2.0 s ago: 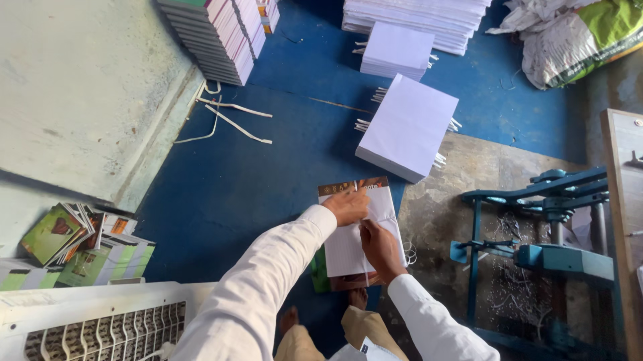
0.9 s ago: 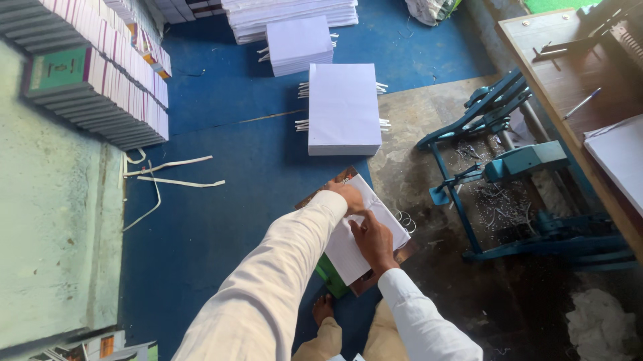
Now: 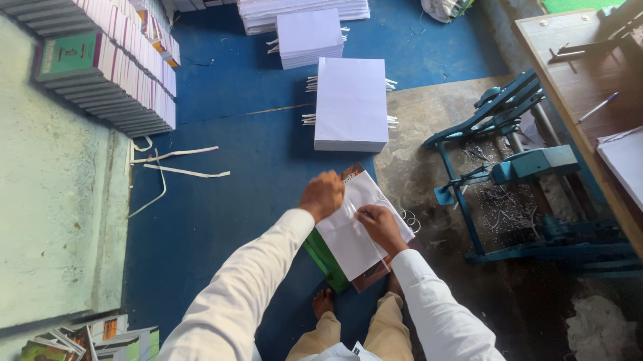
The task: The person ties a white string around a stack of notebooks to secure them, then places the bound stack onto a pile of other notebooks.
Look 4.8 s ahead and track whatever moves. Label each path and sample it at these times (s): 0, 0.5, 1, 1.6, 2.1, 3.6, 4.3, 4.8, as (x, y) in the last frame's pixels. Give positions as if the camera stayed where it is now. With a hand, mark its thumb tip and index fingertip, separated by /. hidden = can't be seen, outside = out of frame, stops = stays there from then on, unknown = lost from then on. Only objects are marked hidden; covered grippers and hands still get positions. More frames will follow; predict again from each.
left hand: (340, 191)/(342, 195) (350, 219)/(346, 211) (353, 195)/(352, 204) (351, 211)/(341, 213) (352, 209)/(343, 210) (374, 219)/(376, 222) (376, 219)/(366, 211) (376, 218)/(371, 219)
right hand: (357, 215)/(358, 214) (358, 215)/(359, 215) (363, 221)/(368, 219) (379, 221)/(366, 216) (369, 218)/(370, 229) (327, 194)/(335, 196) (326, 208)/(330, 207) (342, 181)/(337, 179)

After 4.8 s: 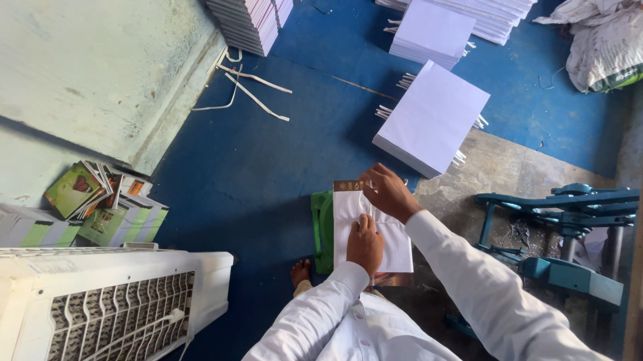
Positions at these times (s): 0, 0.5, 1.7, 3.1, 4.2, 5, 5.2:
white string: (365, 206) (369, 213) stops
left hand: (376, 235)/(372, 233) (372, 240)/(370, 237) (360, 214)/(369, 207) (363, 217)/(366, 214) (369, 218)/(368, 215) stops
right hand: (365, 185)/(362, 180) (377, 227)/(371, 220) (370, 229)/(372, 228) (379, 217)/(379, 215) (376, 210)/(372, 210) (376, 212)/(379, 207) (380, 211)/(382, 200)

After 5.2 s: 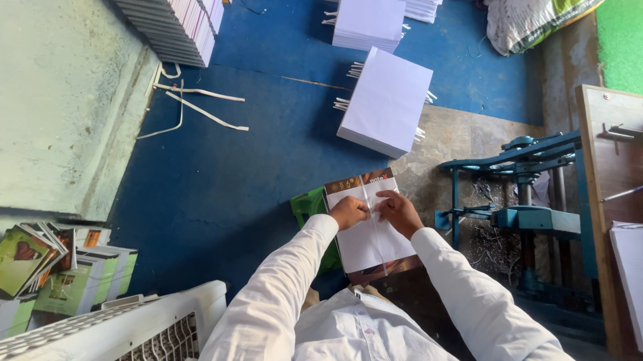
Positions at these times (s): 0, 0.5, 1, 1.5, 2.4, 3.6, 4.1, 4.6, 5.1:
left hand: (370, 216)/(369, 215) (369, 216)/(370, 215) (368, 218)/(368, 217) (365, 210)/(364, 209) (355, 202)/(355, 204) (369, 204)/(372, 210) (372, 207)/(369, 205) (373, 207)/(369, 206) (376, 207)/(375, 210)
right hand: (379, 206)/(377, 196) (367, 226)/(372, 216) (386, 210)/(382, 218) (391, 205)/(400, 216) (395, 217)/(392, 228) (387, 199)/(381, 207) (377, 199)/(371, 202) (374, 202)/(370, 201) (383, 213)/(382, 212)

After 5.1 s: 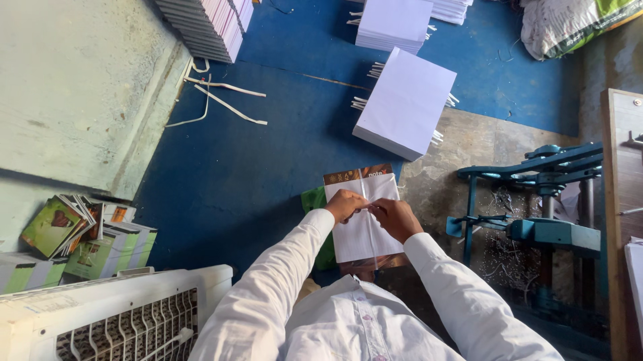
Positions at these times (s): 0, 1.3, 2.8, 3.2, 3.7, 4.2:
left hand: (367, 203)/(367, 206) (348, 207)/(339, 212) (356, 209)/(355, 215) (354, 211)/(352, 216) (359, 208)/(359, 201) (378, 250)/(379, 233)
right hand: (371, 209)/(371, 208) (389, 205)/(388, 213) (359, 200)/(357, 200) (362, 199)/(363, 205) (381, 196)/(375, 195) (392, 213)/(391, 195)

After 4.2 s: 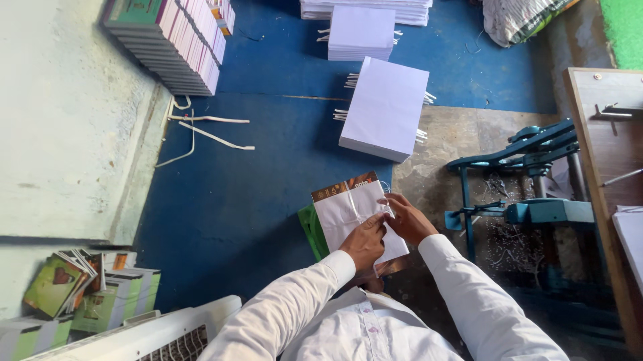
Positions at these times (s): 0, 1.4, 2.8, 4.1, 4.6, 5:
white string: (366, 218) (355, 222) (336, 221) (348, 223) stops
small metal knife: (611, 116) (611, 116) (611, 116) (611, 116) (611, 116) (604, 105)
left hand: (374, 255)/(373, 238) (344, 225)/(345, 225) (329, 220)/(329, 221) (339, 224)/(338, 227) (343, 226)/(343, 229) (345, 226)/(345, 229)
right hand: (383, 216)/(378, 199) (408, 262)/(411, 251) (499, 208)/(500, 200) (625, 101)/(609, 106) (615, 101)/(608, 104) (621, 100)/(608, 106)

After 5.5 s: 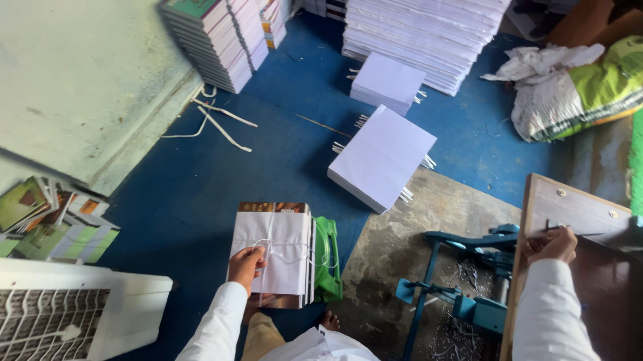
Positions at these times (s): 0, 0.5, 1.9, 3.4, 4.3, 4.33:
small metal knife: (556, 230) (404, 220) (263, 248) (271, 244) stops
left hand: (263, 248)/(263, 252) (264, 250)/(265, 250) (249, 246)/(256, 236) (270, 232)/(273, 238) (266, 226)/(271, 234) (266, 226)/(272, 233)
right hand: (559, 233)/(551, 233) (403, 238)/(396, 232) (261, 250)/(258, 260) (264, 232)/(262, 243) stops

